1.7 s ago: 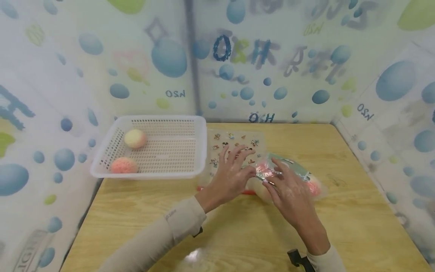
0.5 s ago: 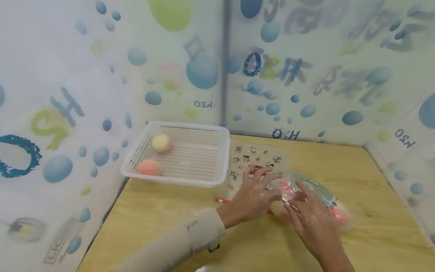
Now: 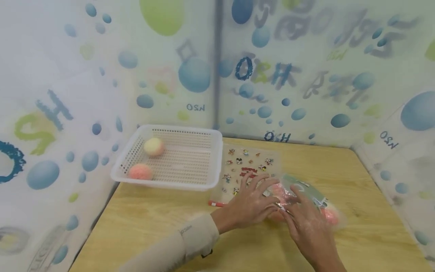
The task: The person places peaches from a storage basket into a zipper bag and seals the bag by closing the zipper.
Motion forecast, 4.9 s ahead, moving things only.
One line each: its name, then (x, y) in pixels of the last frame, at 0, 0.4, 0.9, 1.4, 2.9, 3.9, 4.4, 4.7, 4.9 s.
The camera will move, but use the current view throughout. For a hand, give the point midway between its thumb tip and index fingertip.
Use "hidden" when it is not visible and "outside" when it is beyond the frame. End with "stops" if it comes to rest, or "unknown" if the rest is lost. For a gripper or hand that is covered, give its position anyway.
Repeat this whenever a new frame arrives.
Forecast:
green-printed zipper bag of peaches: (303, 199) (304, 199) (307, 200) (305, 200) (302, 204) (295, 214) (296, 212) (299, 210) (302, 208)
left hand: (273, 206) (273, 207) (278, 212) (276, 207) (262, 202) (239, 200) (231, 209) stops
right hand: (279, 212) (282, 216) (284, 215) (287, 213) (309, 246) (266, 212) (271, 214) (280, 212) (283, 212)

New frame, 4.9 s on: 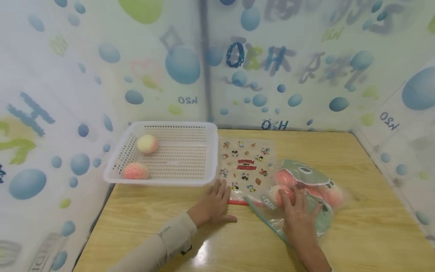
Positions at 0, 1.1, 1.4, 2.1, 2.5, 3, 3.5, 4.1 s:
green-printed zipper bag of peaches: (301, 198) (310, 186) (312, 181) (312, 165) (311, 160) (312, 159) (313, 168) (313, 170)
right hand: (282, 204) (298, 193) (301, 189) (304, 170) (301, 165) (301, 163) (312, 180) (292, 187)

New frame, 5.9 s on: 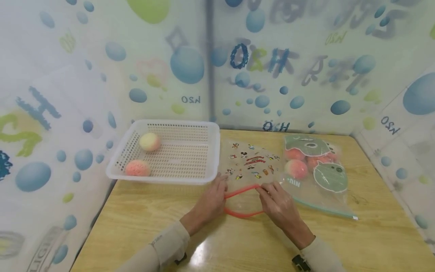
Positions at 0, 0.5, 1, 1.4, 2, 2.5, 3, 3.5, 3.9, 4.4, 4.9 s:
left hand: (221, 192) (227, 184) (223, 181) (221, 185) (231, 187) (230, 191) (219, 194) (201, 174) (175, 150) (155, 152) (146, 159)
right hand: (255, 189) (254, 190) (264, 193) (273, 198) (265, 191) stops

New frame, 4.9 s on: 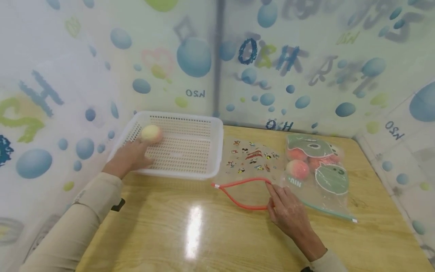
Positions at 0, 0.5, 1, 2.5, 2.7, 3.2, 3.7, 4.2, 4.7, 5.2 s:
pink and yellow peach: (138, 159) (141, 160) (142, 160) (144, 157) (146, 156) (159, 153) (167, 151) (182, 157) (197, 166) (211, 178)
left hand: (148, 152) (144, 160) (144, 160) (147, 155) (150, 155) (162, 150) (170, 149) (183, 156) (197, 166) (207, 178)

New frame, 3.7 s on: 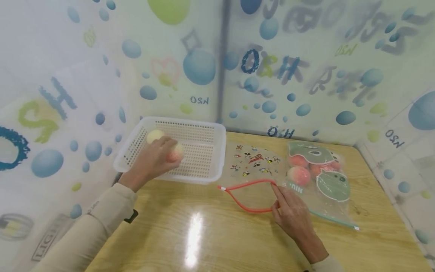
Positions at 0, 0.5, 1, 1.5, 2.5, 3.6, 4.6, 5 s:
pink and yellow peach: (173, 153) (187, 158) (201, 165) (216, 175) (235, 208) (240, 198) (256, 165) (256, 165)
left hand: (175, 152) (187, 159) (201, 169) (210, 180) (233, 215) (232, 211) (231, 214) (230, 208)

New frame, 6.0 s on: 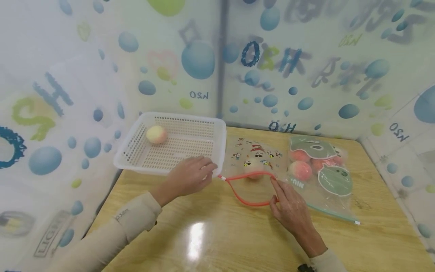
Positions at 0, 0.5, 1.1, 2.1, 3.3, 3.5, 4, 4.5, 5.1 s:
mostly yellow peach: (157, 135) (157, 135) (157, 135) (159, 138) (147, 158) (148, 158) (156, 155) (166, 154) (178, 153)
left hand: (210, 170) (198, 155) (178, 142) (160, 139) (150, 160) (151, 161) (157, 154) (168, 153) (178, 153)

